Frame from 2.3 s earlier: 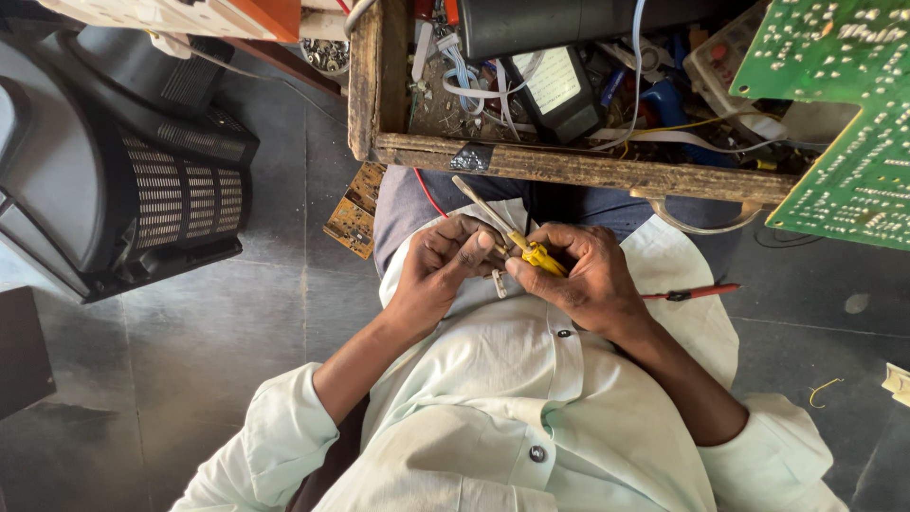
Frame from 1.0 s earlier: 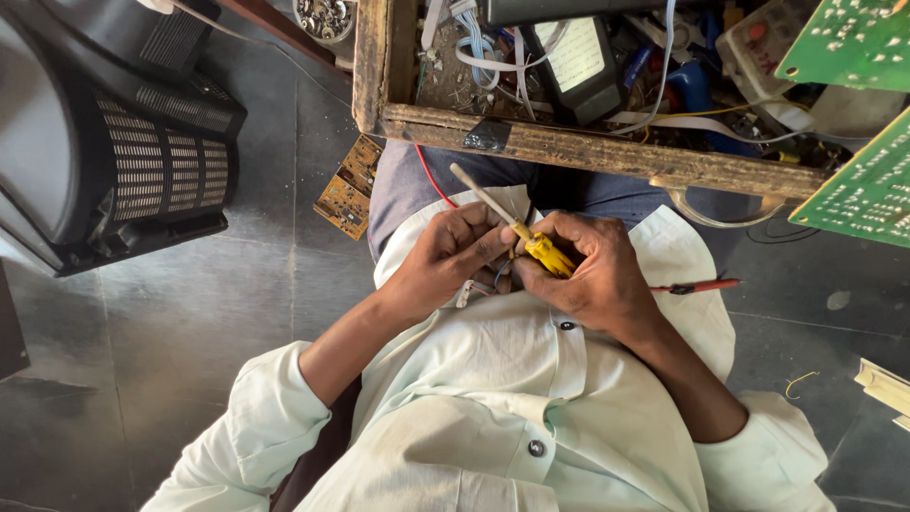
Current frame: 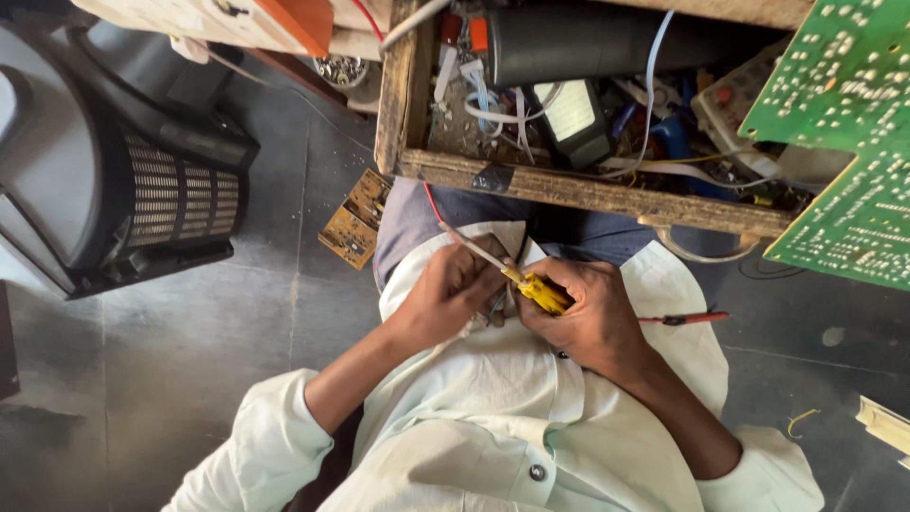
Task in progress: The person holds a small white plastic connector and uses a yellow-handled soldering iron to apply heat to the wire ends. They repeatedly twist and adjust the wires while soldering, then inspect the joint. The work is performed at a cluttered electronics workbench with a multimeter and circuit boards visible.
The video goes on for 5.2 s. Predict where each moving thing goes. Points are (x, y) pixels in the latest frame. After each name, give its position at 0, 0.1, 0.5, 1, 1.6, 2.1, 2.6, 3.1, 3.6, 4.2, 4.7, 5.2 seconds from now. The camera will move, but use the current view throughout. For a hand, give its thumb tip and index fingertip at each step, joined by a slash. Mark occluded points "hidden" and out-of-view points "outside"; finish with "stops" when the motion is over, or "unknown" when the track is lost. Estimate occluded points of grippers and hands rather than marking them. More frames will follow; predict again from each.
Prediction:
yellow-handled screwdriver-like tool: (523, 282) (522, 278) (531, 271) (536, 274) outside outside (638, 269) (600, 313) (573, 326) (607, 282) (597, 292) (616, 247)
small white connector with pins and short wires: (481, 316) (473, 315) (484, 316) (483, 324) (463, 305) (444, 269) (475, 277) (454, 295) (477, 275) (503, 277) (508, 281) (472, 272)
left hand: (508, 269)/(515, 277) (501, 262)/(510, 272) (506, 262)/(517, 265) (506, 266)/(519, 276) (485, 385)/(474, 281) (455, 297)/(455, 283) (479, 309)/(458, 280) (457, 303)/(414, 274) (472, 302)/(429, 276) (512, 313)/(464, 272) (522, 309)/(492, 253) (509, 313)/(511, 283)
right hand: (519, 300)/(524, 282) (519, 295)/(523, 275) (518, 292)/(526, 295) (520, 301)/(531, 288) outside outside (562, 292)/(563, 240) (575, 334)/(577, 332) (545, 336)/(544, 287) (542, 305)/(532, 277) (547, 291)/(530, 270) (519, 275)/(525, 280)

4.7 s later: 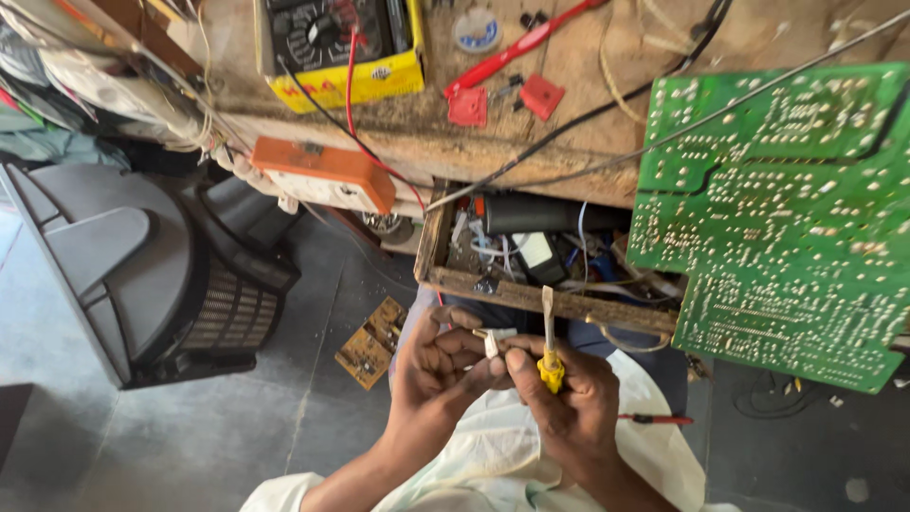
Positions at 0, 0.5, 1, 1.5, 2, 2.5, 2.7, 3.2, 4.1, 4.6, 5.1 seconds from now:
yellow-handled screwdriver-like tool: (550, 358) (557, 324) (566, 178) (527, 150) (523, 166) (537, 281) (543, 278) (542, 284) (552, 296) (547, 295) (539, 293)
small white connector with pins and short wires: (491, 346) (466, 335) (418, 276) (402, 276) (415, 279) (445, 283) (452, 286) (456, 290) (481, 307) (482, 303) (479, 296)
left hand: (498, 362)/(480, 325) (488, 357)/(490, 341) (438, 299)/(436, 296) (424, 294)/(427, 301) (435, 300)/(438, 299) (456, 302)/(458, 305) (457, 307)/(462, 306) (461, 312)/(465, 309) (473, 346)/(471, 323) (467, 335)/(474, 327) (468, 324)/(481, 311)
right hand: (516, 355)/(507, 342) (497, 340)/(502, 346) (529, 193)/(540, 177) (515, 166)/(535, 152) (501, 187)/(510, 175) (507, 304)/(499, 288) (507, 300)/(503, 284) (507, 305)/(504, 291) (522, 320)/(515, 305) (527, 319)/(515, 304) (516, 318)/(512, 302)

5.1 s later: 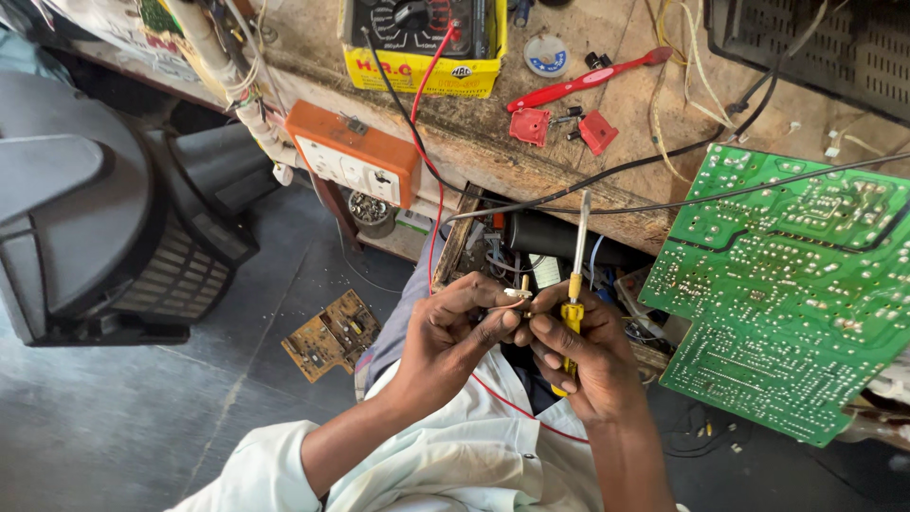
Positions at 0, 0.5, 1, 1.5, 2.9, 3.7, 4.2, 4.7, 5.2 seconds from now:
yellow-handled screwdriver-like tool: (573, 303) (592, 296) (596, 319) (601, 352) (600, 341) (591, 352) (586, 354) (591, 354) (585, 360)
small white connector with pins and short wires: (518, 294) (543, 282) (510, 242) (467, 257) (477, 272) (477, 274) (476, 277) stops
left hand: (510, 319)/(521, 309) (518, 315)/(527, 306) (496, 303)/(507, 258) (467, 288)/(478, 279) (480, 294)/(482, 288) stops
right hand: (546, 323)/(542, 307) (545, 320)/(545, 301) (561, 329)/(562, 306) (625, 382)/(658, 353) (646, 353)/(655, 356) (643, 363)/(648, 353) (649, 365)/(640, 351) (642, 379)/(650, 353) (643, 372)/(636, 352)

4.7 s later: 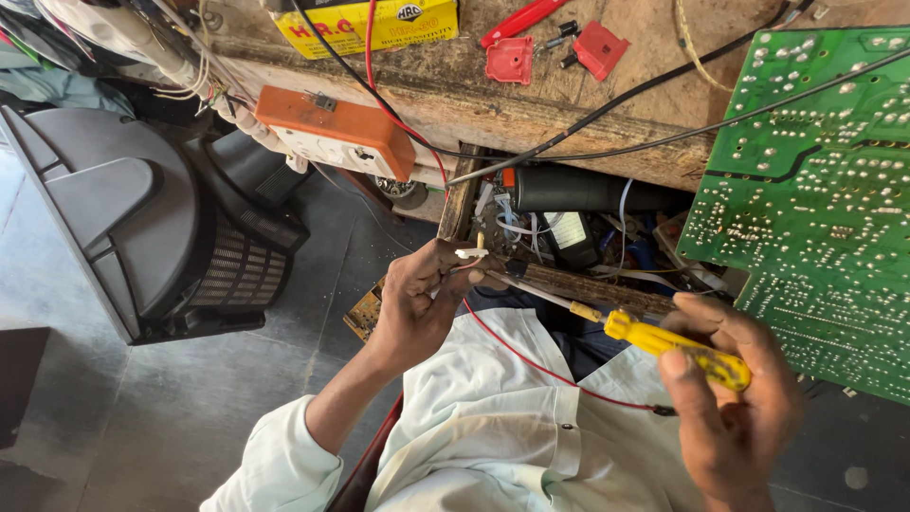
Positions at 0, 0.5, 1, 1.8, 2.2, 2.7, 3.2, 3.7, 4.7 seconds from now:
yellow-handled screwdriver-like tool: (611, 323) (610, 329) (606, 335) (607, 336) (604, 340) (609, 338) (576, 309) hidden hidden
small white connector with pins and short wires: (472, 253) (473, 260) (474, 261) (477, 253) (476, 262) (490, 274) (549, 266) (551, 283) (555, 276)
left hand: (478, 270)/(475, 267) (475, 272)/(480, 264) (480, 274)/(480, 267) (485, 276)/(492, 258) (482, 283)/(492, 260) (476, 284)/(490, 262) (516, 282)/(536, 258) (522, 289)/(541, 277) (525, 288)/(544, 271)
right hand: (675, 348)/(685, 313) (680, 336)/(673, 312) (676, 356)/(662, 325) (644, 370)/(661, 334) (635, 372)/(652, 337) (647, 376)/(641, 328) (447, 360)/(440, 346) (322, 448)/(329, 431) (332, 435)/(331, 425)

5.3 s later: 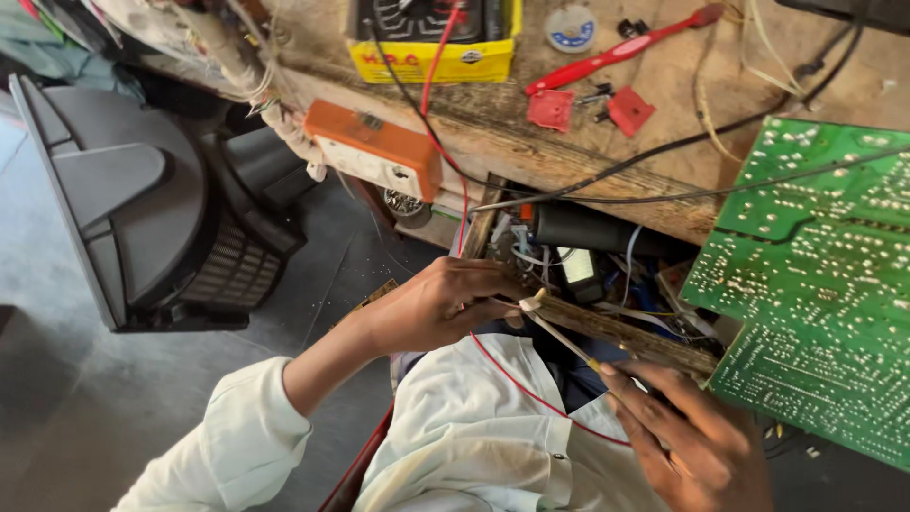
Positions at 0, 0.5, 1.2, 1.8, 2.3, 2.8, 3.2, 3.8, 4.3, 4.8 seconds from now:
yellow-handled screwdriver-like tool: (599, 368) (595, 362) (594, 363) (590, 365) (592, 369) (602, 289) (589, 272) (593, 289) stops
small white connector with pins and short wires: (529, 304) (528, 291) (529, 295) (525, 298) (523, 316) (481, 281) (476, 280) (517, 293) (509, 292) (524, 337)
left hand: (512, 314)/(528, 295) (511, 305)/(529, 286) (513, 305)/(528, 287) (511, 309)/(522, 289) (491, 310)/(527, 300) (501, 307)/(516, 296) (500, 316)/(524, 310) (503, 314)/(525, 305) (502, 301)/(514, 277) (530, 350)/(527, 340)
right hand: (620, 405)/(611, 371) (630, 417)/(614, 379) (635, 420)/(617, 367) (625, 417)/(611, 369) (624, 397)/(607, 367) (626, 337)/(613, 299) (552, 328)/(540, 300) (559, 327)/(564, 308) (570, 318)/(568, 303) (530, 325)/(527, 306)

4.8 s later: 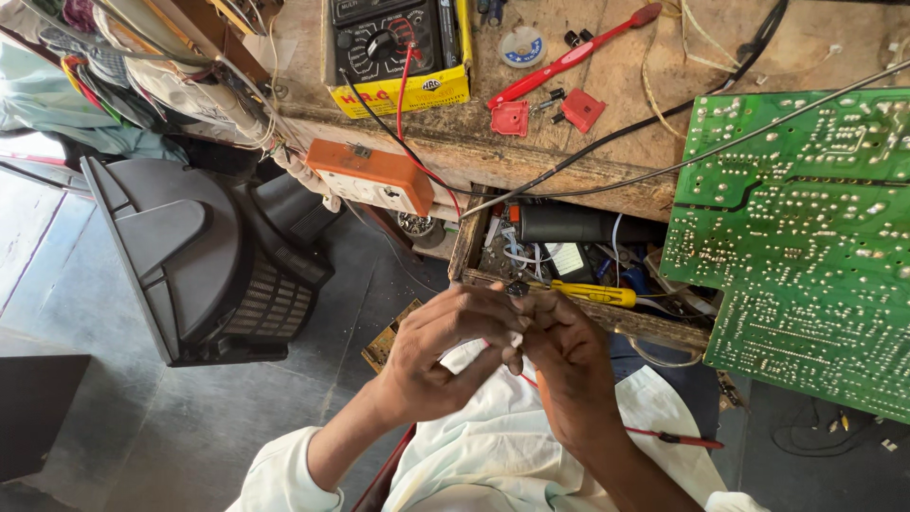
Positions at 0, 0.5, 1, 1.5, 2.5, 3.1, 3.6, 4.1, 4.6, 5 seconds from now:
small white connector with pins and short wires: (513, 338) (499, 309) (501, 307) (505, 312) (511, 320) (516, 338) (506, 339) (507, 347) (519, 362) (522, 348)
left hand: (516, 350)/(508, 340) (489, 308)/(496, 291) (489, 313)/(496, 292) (492, 314)/(504, 295) (494, 327)/(503, 308) (503, 342)/(506, 330) (497, 327)/(504, 329) (505, 356)/(504, 340) (514, 361)/(512, 344) (515, 344)/(515, 334)
right hand: (522, 328)/(519, 310) (516, 326)/(510, 302) (506, 329)/(515, 299) (507, 332)/(515, 320) (513, 343)/(523, 315) (522, 349)/(525, 329) (522, 355)/(519, 330) (523, 356)/(519, 335) (526, 362)/(525, 345) (530, 352)/(529, 328)

